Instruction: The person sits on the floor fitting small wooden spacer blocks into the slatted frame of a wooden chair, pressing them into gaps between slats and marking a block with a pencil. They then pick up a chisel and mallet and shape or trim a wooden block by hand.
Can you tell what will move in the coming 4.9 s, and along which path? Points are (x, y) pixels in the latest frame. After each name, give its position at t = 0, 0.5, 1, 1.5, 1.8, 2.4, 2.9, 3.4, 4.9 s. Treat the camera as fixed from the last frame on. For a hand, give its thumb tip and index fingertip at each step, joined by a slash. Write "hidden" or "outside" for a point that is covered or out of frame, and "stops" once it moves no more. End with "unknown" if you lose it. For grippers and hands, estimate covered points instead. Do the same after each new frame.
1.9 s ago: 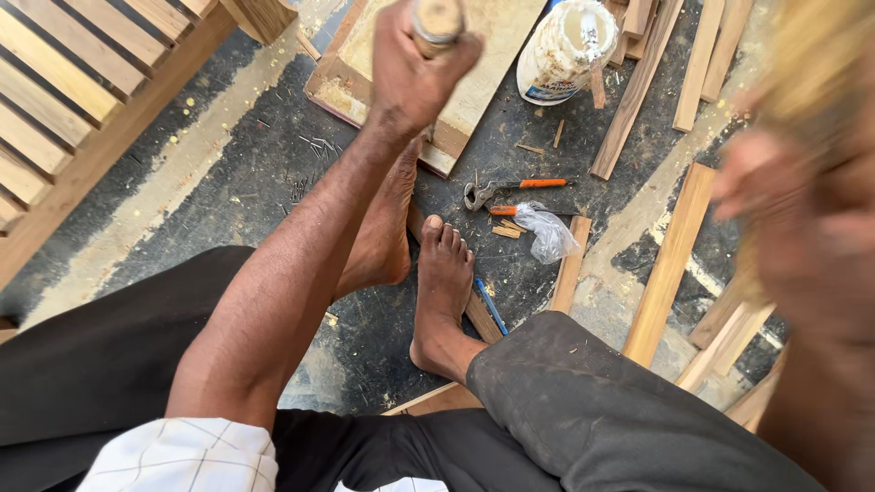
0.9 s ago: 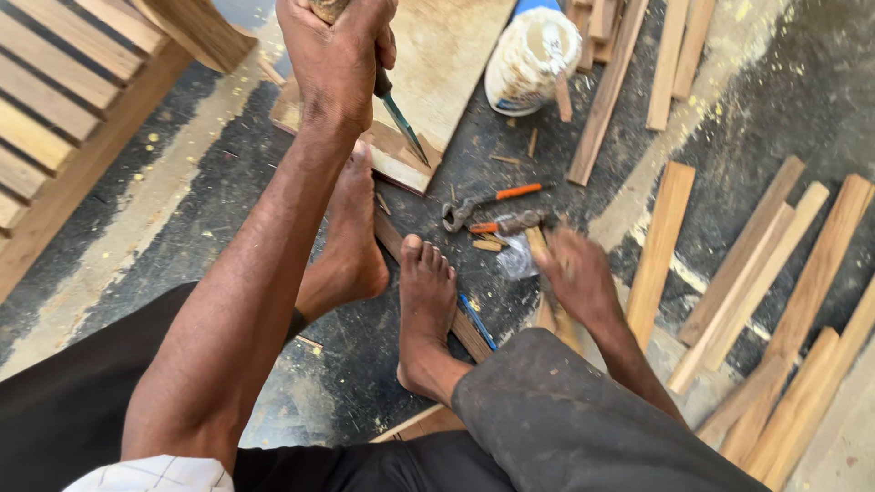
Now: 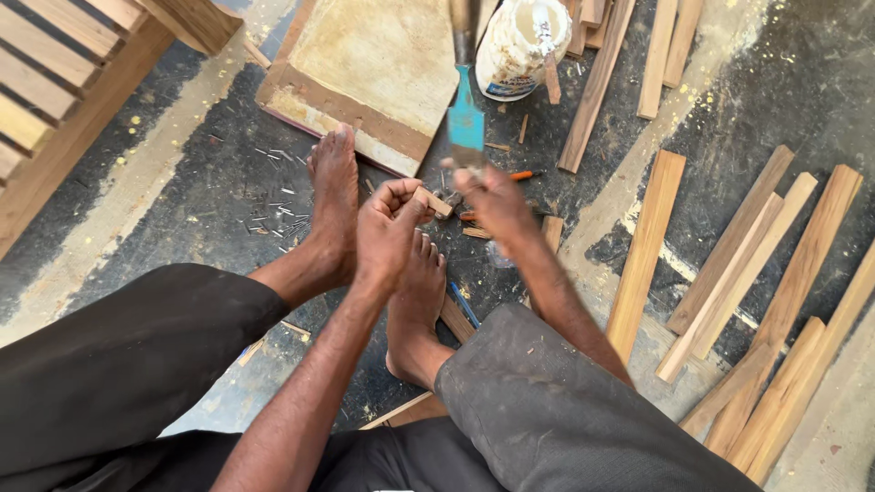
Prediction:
chisel with teal blade and wooden handle: (465, 85) (457, 117) (479, 113) stops
wooden club mallet: (534, 244) (530, 226) stops
small wooden spacer block: (433, 202) (442, 184) (469, 210) (480, 221) (473, 209) (465, 438) (240, 177) (145, 35) outside
left hand: (423, 196)/(422, 189) (442, 203)/(441, 159) (466, 212)/(472, 166) (469, 210)/(484, 184) (468, 203)/(476, 176) (463, 174)/(476, 118) (374, 153)/(374, 146) (197, 117)/(160, 84) (115, 65)/(138, 52)
right hand: (463, 175)/(448, 171) (504, 181)/(507, 173) (488, 224)/(481, 185) (496, 217)/(484, 194) (489, 221)/(484, 191) (513, 216)/(494, 146) (408, 117)/(399, 78) (237, 73)/(236, 59) (168, 59)/(172, 49)

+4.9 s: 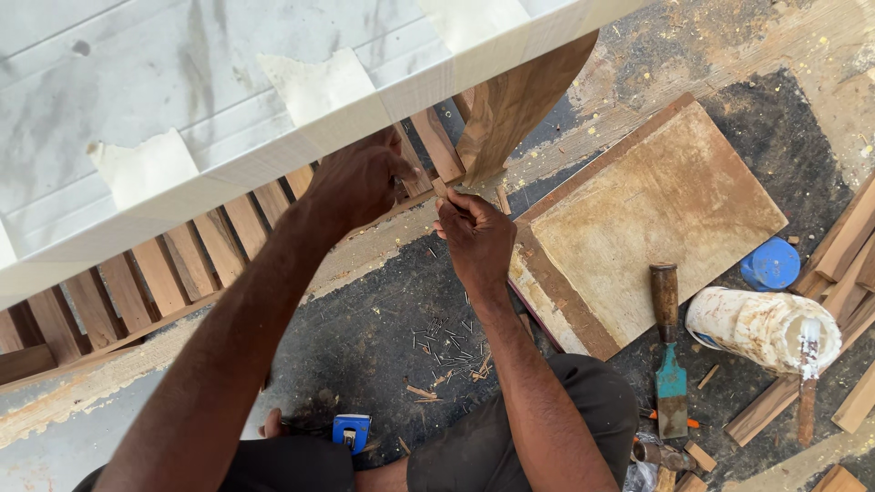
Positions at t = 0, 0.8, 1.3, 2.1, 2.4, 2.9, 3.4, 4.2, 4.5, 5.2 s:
small wooden spacer block: (442, 190) (409, 203) (410, 202) (386, 221) (384, 220) (382, 217) (382, 216) (354, 226) (349, 215) (358, 203)
left hand: (397, 188)/(417, 182) (399, 198)/(414, 183) (377, 206)/(409, 175) (378, 195)/(408, 167) (376, 194)/(412, 174) (395, 192)/(407, 174) (365, 195)/(421, 176) (364, 191)/(412, 169) (354, 184)/(401, 161) (335, 176)/(376, 144)
right hand: (441, 203)/(444, 191) (409, 222)/(412, 208) (407, 221)/(414, 206) (384, 241)/(391, 226) (382, 240)/(390, 226) (381, 237)/(387, 224) (380, 239)/(385, 227) (353, 244)/(361, 226) (351, 236)/(350, 210) (358, 225)/(362, 206)

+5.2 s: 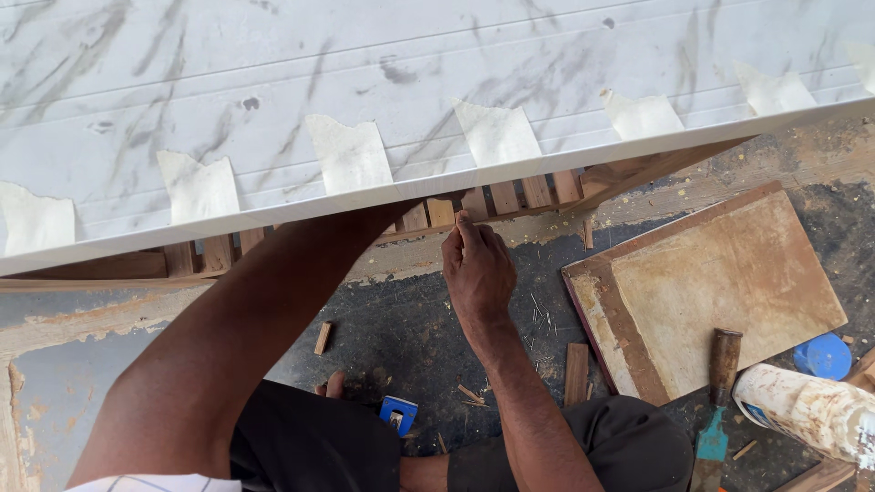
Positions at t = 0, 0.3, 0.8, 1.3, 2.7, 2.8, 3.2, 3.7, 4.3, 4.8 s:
small wooden spacer block: (459, 212) (460, 213) (461, 218) (461, 219) (433, 224) stops
left hand: (437, 183)/(483, 165) (436, 187)/(482, 167) (442, 191)/(486, 172) (436, 194)/(478, 173) (418, 191)/(452, 164) (419, 190)/(453, 164) (422, 189)/(455, 161) (423, 186)/(454, 157) stops
right hand: (455, 231)/(461, 216) (455, 232)/(463, 215) (454, 233)/(463, 217) (455, 232)/(462, 217) (430, 240)/(437, 222) stops

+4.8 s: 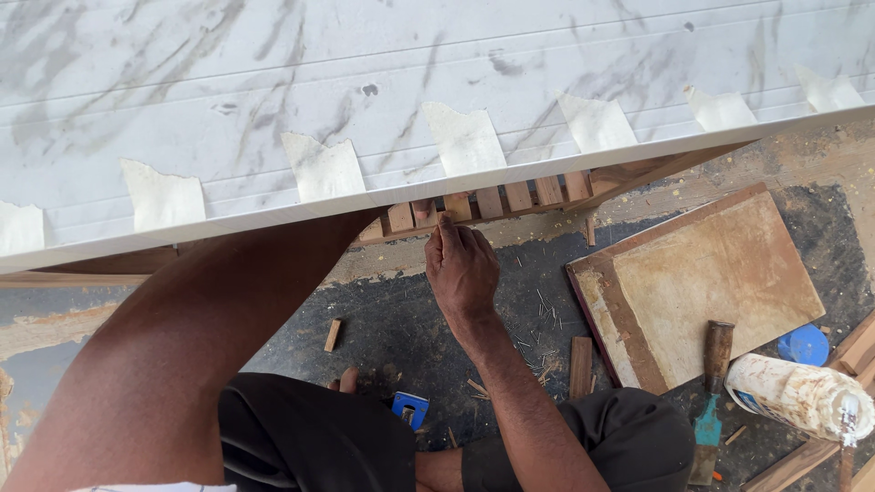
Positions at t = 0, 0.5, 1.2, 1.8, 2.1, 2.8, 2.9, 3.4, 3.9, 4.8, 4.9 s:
small wooden spacer block: (442, 216) (421, 225) (415, 219) (418, 218) (418, 217) (422, 216) (422, 216) (403, 235) (387, 233) (393, 222) (393, 220)
left hand: (433, 178)/(461, 149) (412, 174)/(437, 144) (407, 175)/(427, 143) (415, 171)/(434, 137) (402, 167)/(419, 131) (389, 170)/(400, 134) (389, 173)/(400, 136) (388, 184)/(399, 148) (382, 186)/(389, 150) (361, 183)/(362, 145) (356, 183)/(357, 145)
right hand: (436, 232)/(444, 215) (413, 241)/(420, 223) (410, 235)/(417, 219) (413, 233)/(418, 219) (412, 231)/(420, 217) (415, 230)/(425, 216) (415, 230)/(424, 216) (399, 251)/(406, 239) (383, 247)/(390, 231) (388, 243)/(395, 219) (388, 243)/(397, 218)

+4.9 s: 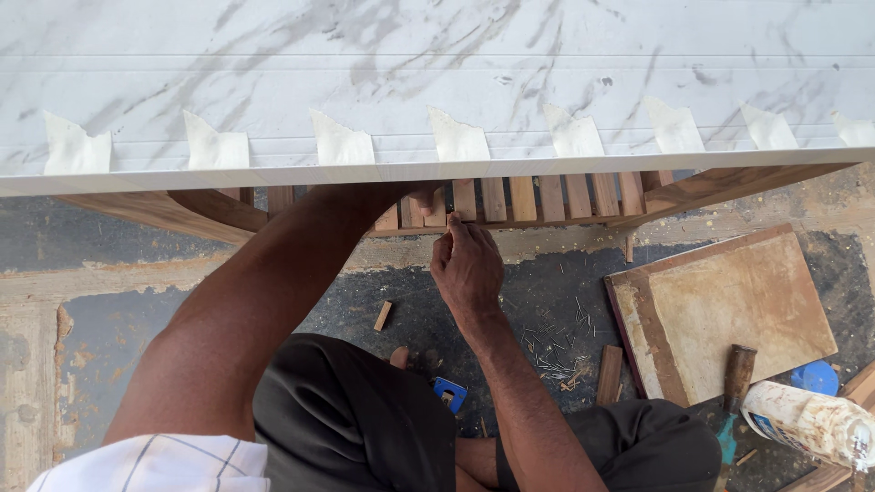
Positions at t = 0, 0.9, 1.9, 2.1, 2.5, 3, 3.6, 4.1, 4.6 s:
small wooden spacer block: (453, 217) (431, 233) (422, 222) stops
left hand: (427, 179)/(433, 145) (420, 188)/(422, 155) (409, 188)/(405, 154) unknown
right hand: (445, 238)/(455, 216) (422, 252)/(433, 234) (417, 238)/(425, 221) (417, 235)/(425, 218) (417, 236)/(425, 221) (415, 237)/(422, 223) stops

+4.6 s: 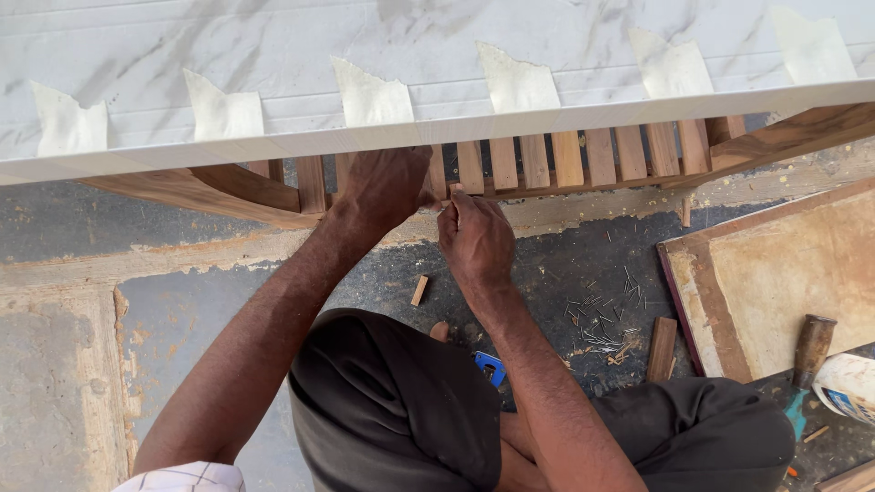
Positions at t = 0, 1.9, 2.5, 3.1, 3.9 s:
small wooden spacer block: (455, 189) hidden (468, 167) stops
right hand: (447, 210)/(458, 194) (448, 139)/(465, 148) (460, 172)/(469, 175) stops

